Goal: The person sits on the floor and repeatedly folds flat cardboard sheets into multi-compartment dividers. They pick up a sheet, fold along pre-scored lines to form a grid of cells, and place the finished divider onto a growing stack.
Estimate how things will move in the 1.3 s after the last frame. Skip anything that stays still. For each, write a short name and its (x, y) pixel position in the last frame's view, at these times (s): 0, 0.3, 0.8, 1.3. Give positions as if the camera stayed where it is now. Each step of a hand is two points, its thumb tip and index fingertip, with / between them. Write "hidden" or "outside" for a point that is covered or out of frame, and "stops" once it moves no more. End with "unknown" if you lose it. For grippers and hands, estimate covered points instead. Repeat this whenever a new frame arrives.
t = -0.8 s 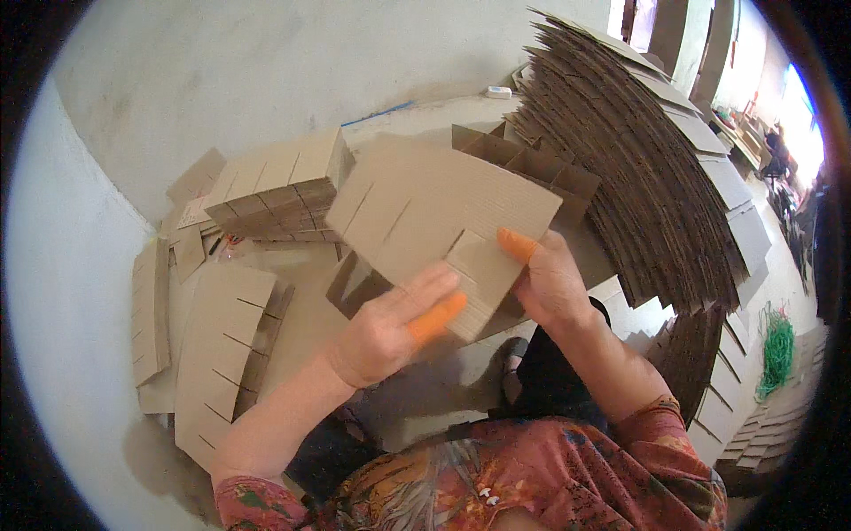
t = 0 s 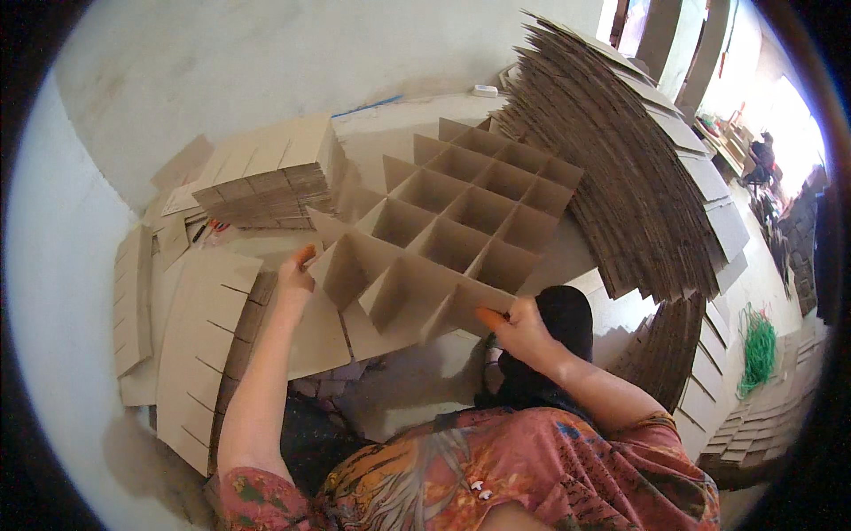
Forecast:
cardboard grid divider: (452, 223) (444, 224) (447, 258) (506, 140)
left hand: (313, 258)/(316, 249) (305, 288)/(318, 288) (405, 320)/(399, 295) (429, 361)/(428, 341)
right hand: (484, 311)/(480, 291) (481, 327)/(466, 289) (452, 295)/(484, 251) (588, 269)/(570, 192)

